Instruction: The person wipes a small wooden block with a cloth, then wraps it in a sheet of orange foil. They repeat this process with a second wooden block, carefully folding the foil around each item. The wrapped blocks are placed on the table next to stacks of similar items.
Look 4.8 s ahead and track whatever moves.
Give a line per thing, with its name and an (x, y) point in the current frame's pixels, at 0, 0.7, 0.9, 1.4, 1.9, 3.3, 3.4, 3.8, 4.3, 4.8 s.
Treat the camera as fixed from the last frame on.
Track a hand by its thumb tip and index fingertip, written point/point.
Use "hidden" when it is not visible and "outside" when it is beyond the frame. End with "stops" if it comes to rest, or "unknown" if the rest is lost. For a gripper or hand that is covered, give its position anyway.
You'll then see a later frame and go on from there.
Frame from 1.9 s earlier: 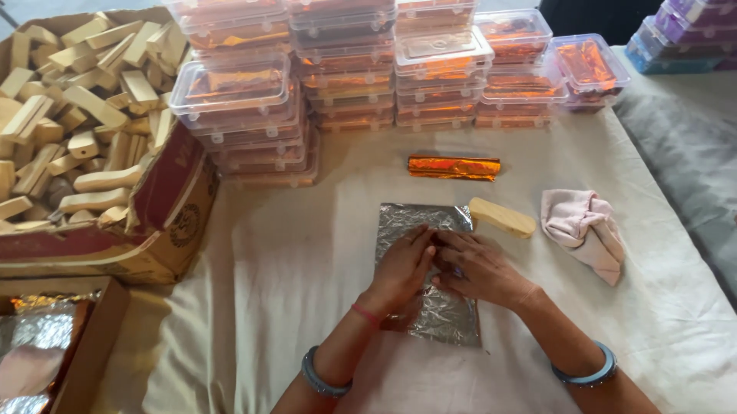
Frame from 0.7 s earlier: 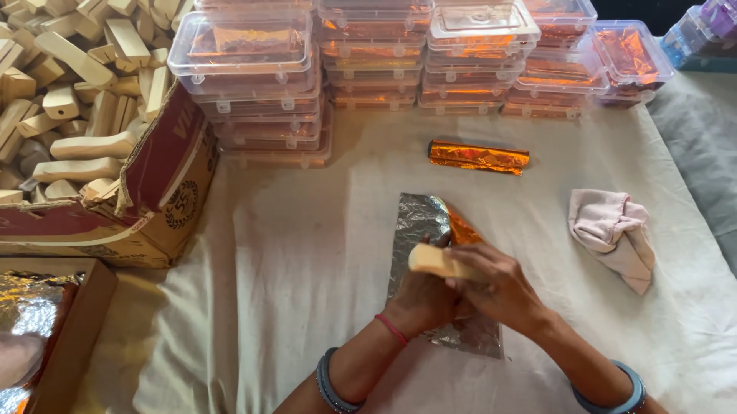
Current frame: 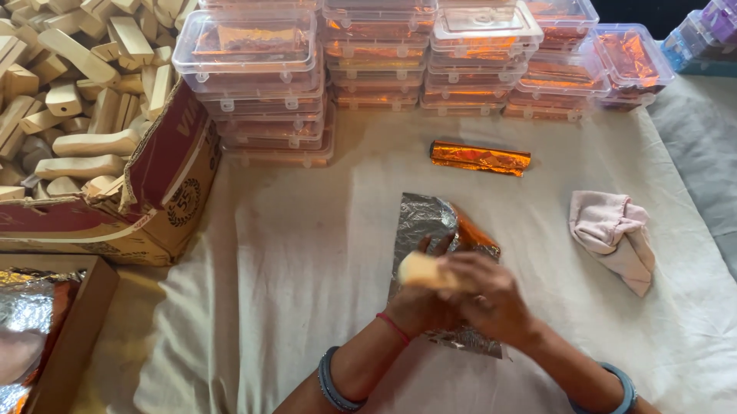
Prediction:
small wooden block: (435, 274) (460, 225) (461, 226) (457, 230) (455, 236) (471, 242) (471, 242) (471, 242) (474, 248) (497, 265)
orange and silver foil sheet: (446, 277) (450, 275) (450, 272) (448, 283) (449, 276) (452, 283) (450, 278) (449, 260) (458, 275) (457, 276)
left hand: (478, 298)/(483, 259) (486, 300)/(480, 258) (478, 301)/(482, 258) (480, 322)/(479, 285) (469, 317)/(485, 290) (477, 345)/(475, 309) (477, 335)/(477, 305) (482, 312)/(480, 287) (471, 268)/(477, 246) (437, 245)/(450, 210)
right hand: (451, 291)/(449, 256) (466, 238)/(468, 210) (467, 240)/(464, 211) (466, 243)/(462, 214) (457, 248)/(456, 220) (468, 222)/(465, 210) (468, 218)/(469, 210) (488, 210)/(485, 200) (490, 241)/(482, 231) (491, 251)/(483, 242)

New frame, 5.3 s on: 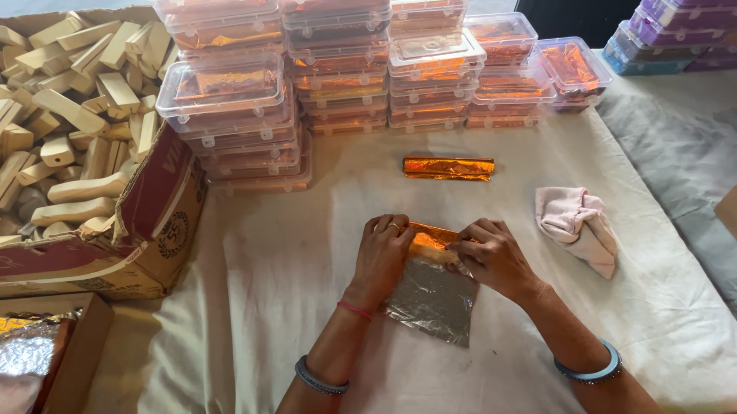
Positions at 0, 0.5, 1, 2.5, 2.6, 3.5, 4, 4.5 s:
orange and silver foil sheet: (432, 282) (431, 282) (430, 278) (426, 270) (425, 269) (432, 262) stops
left hand: (403, 244)/(411, 233) (403, 248)/(410, 236) (401, 247)/(407, 234) (389, 240)/(392, 204) (403, 241)/(401, 202) (402, 242)/(403, 215) (407, 241)/(408, 224) (405, 241)/(408, 222)
right hand: (459, 257)/(452, 249) (457, 238)/(462, 228) (453, 253)/(456, 232) (451, 246)/(457, 224) (451, 247)/(457, 225) (450, 246)/(458, 226) (451, 247)/(455, 223) (452, 244)/(451, 224)

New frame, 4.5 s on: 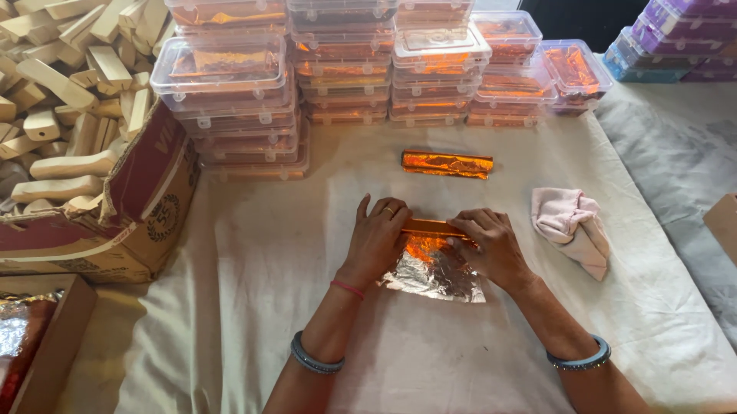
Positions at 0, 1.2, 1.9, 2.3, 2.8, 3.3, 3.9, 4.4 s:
orange and silver foil sheet: (432, 253) (430, 249) (428, 247) (428, 248) (429, 250) (430, 243) (432, 243) (443, 240)
left hand: (404, 237)/(408, 217) (416, 266)/(415, 259) (442, 310)/(430, 287) (442, 304)/(430, 286) (441, 301)/(430, 285) (444, 303)/(437, 277) (444, 302)/(444, 271) (431, 257)/(432, 239)

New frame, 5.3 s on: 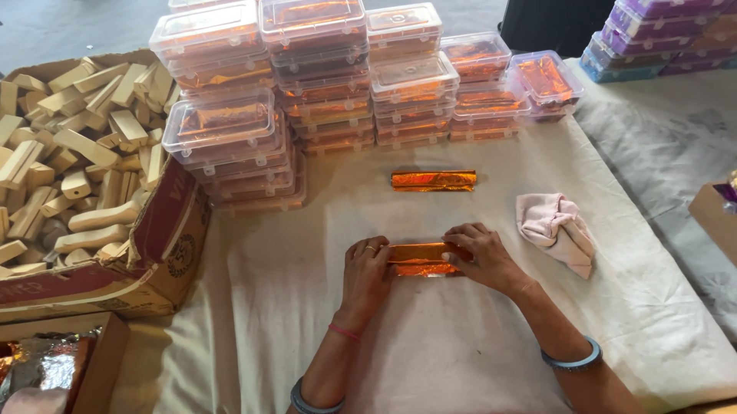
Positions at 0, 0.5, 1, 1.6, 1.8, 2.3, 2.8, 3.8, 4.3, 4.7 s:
orange and silver foil sheet: (421, 259) (423, 260) (424, 258) (427, 266) (425, 268) (422, 250) (424, 207) (427, 193) stops
left hand: (393, 268)/(392, 251) (393, 260)/(386, 235) (397, 272)/(395, 237) (395, 274)/(394, 256) (390, 275)/(385, 246) (390, 282)/(379, 238) (394, 279)/(385, 240) (396, 279)/(387, 246) stops
right hand: (447, 255)/(447, 240) (446, 264)/(446, 241) (445, 266)/(440, 238) (442, 270)/(440, 254) (443, 278)/(439, 254) (442, 265)/(439, 237) (443, 219)/(444, 197) (441, 205)/(450, 184) (474, 214)/(485, 193) (470, 219)/(477, 201)

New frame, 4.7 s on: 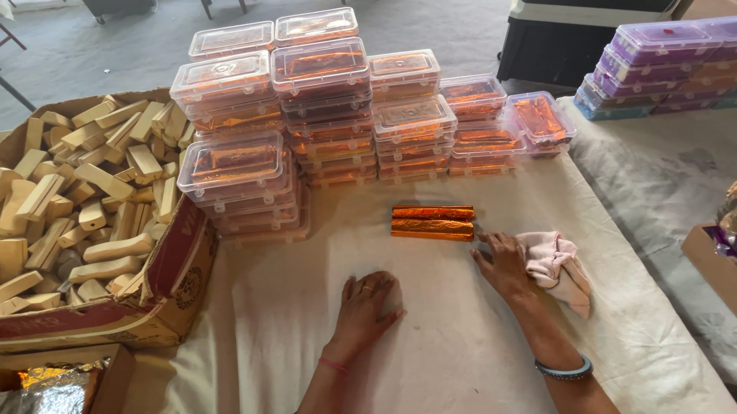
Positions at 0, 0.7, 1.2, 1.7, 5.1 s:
right hand: (472, 252)/(479, 235) (450, 248)/(453, 231) (438, 237)/(434, 226) (439, 231)/(434, 220) (467, 261)/(469, 246)

